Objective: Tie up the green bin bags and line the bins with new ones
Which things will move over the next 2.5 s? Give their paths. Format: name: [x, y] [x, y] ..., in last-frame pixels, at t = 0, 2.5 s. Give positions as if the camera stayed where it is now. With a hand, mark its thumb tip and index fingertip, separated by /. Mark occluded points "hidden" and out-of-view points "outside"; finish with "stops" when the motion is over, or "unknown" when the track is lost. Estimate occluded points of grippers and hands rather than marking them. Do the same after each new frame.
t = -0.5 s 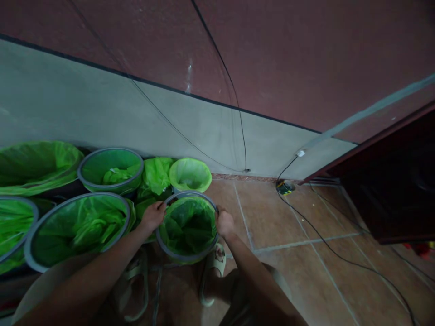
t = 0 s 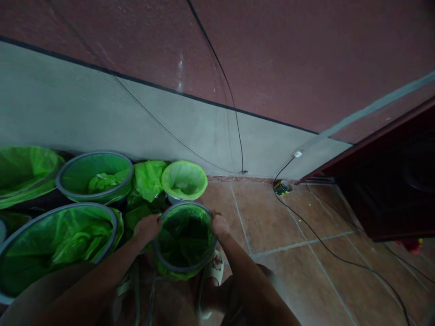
grey plastic bin rim ring: [186, 236] [188, 251]
left hand: [160, 221]/[159, 222] [163, 246]/[158, 254]
right hand: [213, 219]/[210, 215] [211, 227]/[209, 224]

